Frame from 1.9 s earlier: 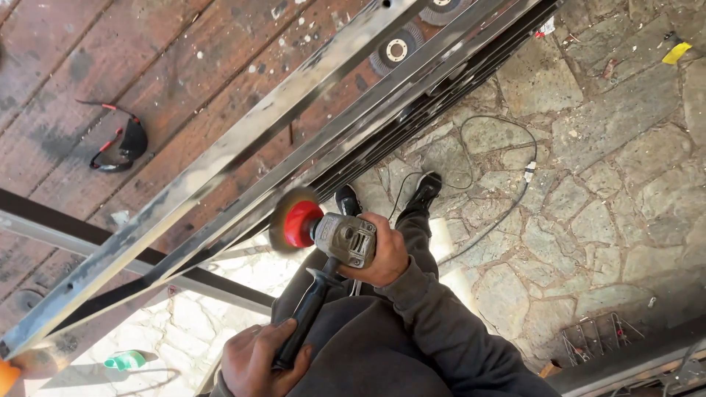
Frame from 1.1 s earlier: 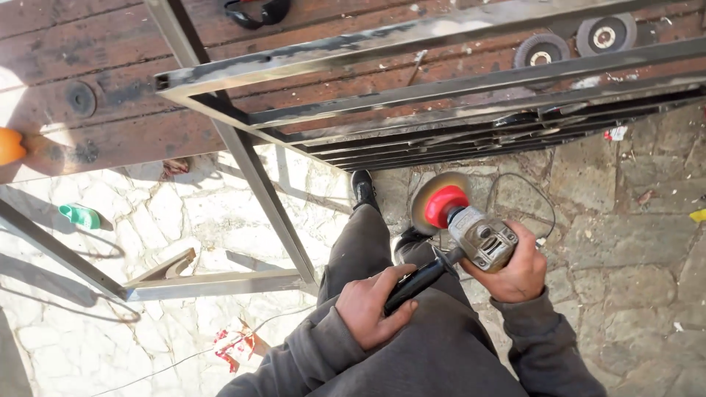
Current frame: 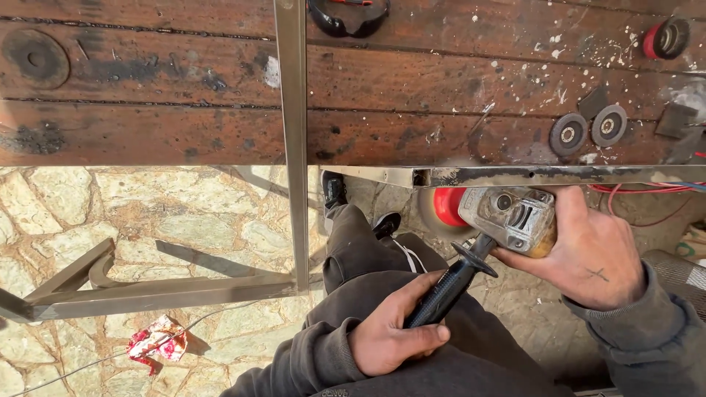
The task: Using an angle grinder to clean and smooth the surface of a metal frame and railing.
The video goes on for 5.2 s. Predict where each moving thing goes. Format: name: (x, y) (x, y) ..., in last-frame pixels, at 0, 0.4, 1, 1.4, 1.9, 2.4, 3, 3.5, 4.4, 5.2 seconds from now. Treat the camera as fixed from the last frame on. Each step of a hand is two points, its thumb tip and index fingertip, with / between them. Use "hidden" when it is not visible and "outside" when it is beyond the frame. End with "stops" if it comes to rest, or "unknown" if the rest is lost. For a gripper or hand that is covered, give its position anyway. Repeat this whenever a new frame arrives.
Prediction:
angle grinder with red wire cup brush: (502, 215) (505, 218) (505, 216) (506, 216) (503, 216) (505, 216) (502, 216) (496, 216) (489, 211) (517, 213)
left hand: (446, 332)/(457, 280) (444, 327)/(457, 276) (436, 319)/(455, 269) (435, 322)/(454, 270) (430, 321)/(452, 269) (427, 318)/(449, 267) (424, 317)/(445, 267) (420, 318)/(439, 269) (416, 316)/(434, 267) (440, 318)/(446, 252)
right hand: (497, 252)/(554, 200) (492, 252)/(555, 208) (492, 250)/(559, 206) (491, 249)/(557, 192) (492, 250)/(555, 191) (491, 249)/(556, 186) (488, 248)/(555, 187) (481, 247)/(545, 182) (480, 246)/(539, 188) (504, 245)/(572, 194)

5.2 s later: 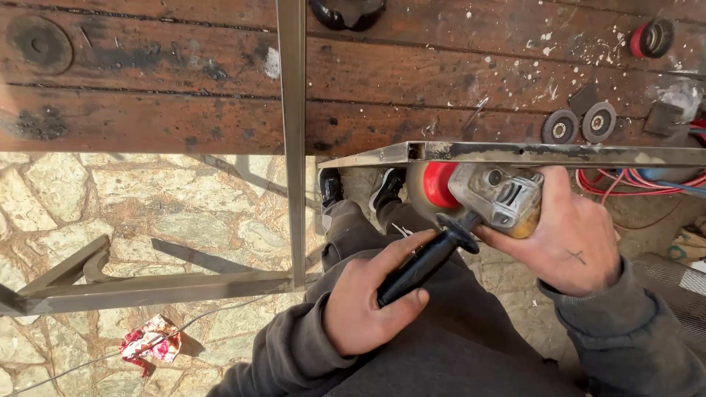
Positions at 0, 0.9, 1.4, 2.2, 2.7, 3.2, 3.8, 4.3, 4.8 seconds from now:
angle grinder with red wire cup brush: (493, 195) (471, 197) (475, 193) (496, 197) stops
left hand: (421, 296)/(427, 234) (402, 285)/(411, 235) (405, 284)/(414, 233) (418, 278)/(430, 230) (419, 274)/(434, 225) (408, 278)/(426, 230) (419, 273)/(438, 229) stops
right hand: (482, 229)/(543, 179) (456, 232)/(522, 192) (461, 231)/(526, 180) (477, 234)/(544, 189) (486, 233)/(553, 197) (473, 233)/(542, 190) (483, 234)/(549, 190) stops

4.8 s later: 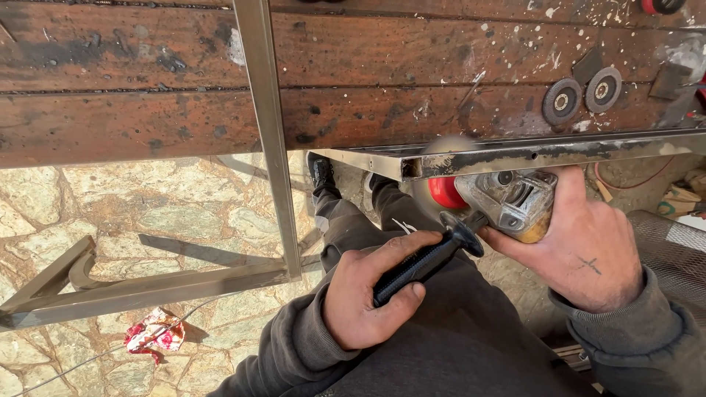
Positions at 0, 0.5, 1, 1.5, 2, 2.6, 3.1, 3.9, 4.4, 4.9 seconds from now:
angle grinder with red wire cup brush: (504, 200) (512, 197) (518, 199) (524, 199) (533, 200) (535, 198) (539, 197) (543, 194) (548, 193) (551, 190)
left hand: (414, 289)/(434, 235) (421, 285)/(441, 233) (427, 283)/(449, 230) (436, 283)/(456, 230) (445, 280)/(467, 230) (450, 278)/(468, 227) (461, 272)/(476, 224) (464, 268)/(477, 220) (472, 267)/(485, 218) (478, 266)/(491, 215)
right hand: (484, 233)/(561, 184) (493, 234)/(565, 183) (499, 232)/(576, 181) (504, 235)/(582, 191) (512, 233)/(590, 195) (511, 234)/(586, 191) (513, 230)/(594, 194) (518, 228)/(593, 182) (522, 226)/(602, 171) (525, 223)/(601, 164)

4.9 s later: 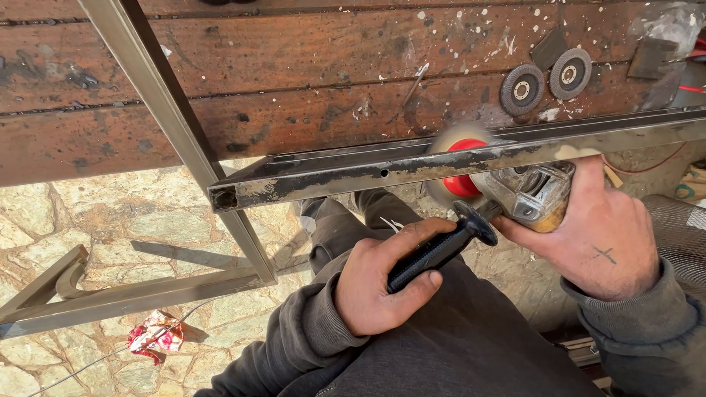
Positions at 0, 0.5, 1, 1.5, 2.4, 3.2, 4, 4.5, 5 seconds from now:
angle grinder with red wire cup brush: (518, 191) (521, 189) (524, 188) (526, 188) (532, 185) (538, 185) (550, 183) (535, 181) (501, 183)
left hand: (433, 279)/(448, 223) (436, 276)/(450, 222) (440, 275)/(453, 220) (442, 274)/(455, 219) (452, 272)/(463, 217) (458, 271)/(469, 219) (472, 270)/(482, 216) (458, 275)/(467, 218) (424, 284)/(437, 227)
right hand: (500, 223)/(581, 156) (502, 222)/(582, 168) (503, 221)/(586, 161) (506, 223)/(585, 159) (512, 223)/(587, 169) (515, 222)/(588, 160) (526, 219)/(599, 164) (510, 220)/(585, 171) (482, 221)/(543, 161)

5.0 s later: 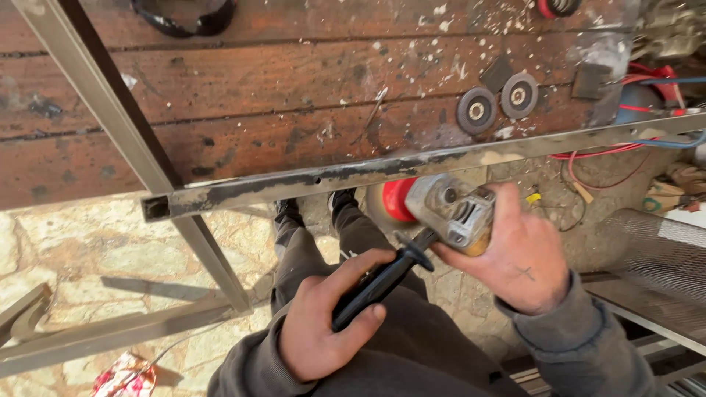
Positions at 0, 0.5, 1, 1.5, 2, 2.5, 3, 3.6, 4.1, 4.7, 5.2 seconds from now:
angle grinder with red wire cup brush: (448, 212) (436, 195) (506, 176) (521, 164) (499, 175) (517, 187) (525, 187) (523, 181) (530, 180) (542, 180) (555, 174)
left hand: (375, 310)/(388, 255) (375, 296)/(378, 242) (457, 265)/(452, 219) (472, 258)/(470, 212) (456, 260)/(452, 214) (473, 270)/(460, 230) (487, 268)/(470, 228) (484, 276)/(479, 218) (486, 269)/(487, 212) (497, 263)/(499, 210) (513, 254)/(514, 199)
right hand: (437, 247)/(488, 190) (431, 232)/(474, 173) (492, 212)/(536, 155) (500, 201)/(550, 143) (493, 207)/(529, 146) (512, 215)/(553, 159) (513, 216)/(559, 162) (512, 215)/(558, 160) (518, 215)/(567, 167) (527, 214)/(582, 171) (538, 209)/(591, 162)

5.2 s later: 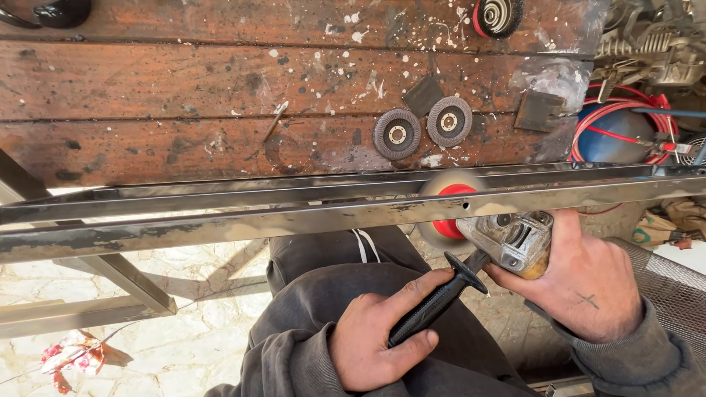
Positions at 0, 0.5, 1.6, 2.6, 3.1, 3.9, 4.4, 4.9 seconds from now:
angle grinder with red wire cup brush: (504, 236) (509, 239) (531, 241) (551, 236) (557, 237) (590, 232) (569, 238) (545, 252)
left hand: (428, 341)/(445, 267) (434, 341)/(451, 269) (459, 332)/(473, 258) (484, 321)/(494, 253) (490, 325)/(503, 252) (518, 319)/(537, 248) (495, 325)/(517, 252) (472, 342)/(486, 269)
right hand: (487, 267)/(557, 219) (493, 270)/(564, 222) (510, 269)/(578, 214) (529, 265)/(597, 212) (529, 268)/(600, 229) (558, 259)/(620, 219) (540, 268)/(606, 221) (524, 280)/(584, 233)

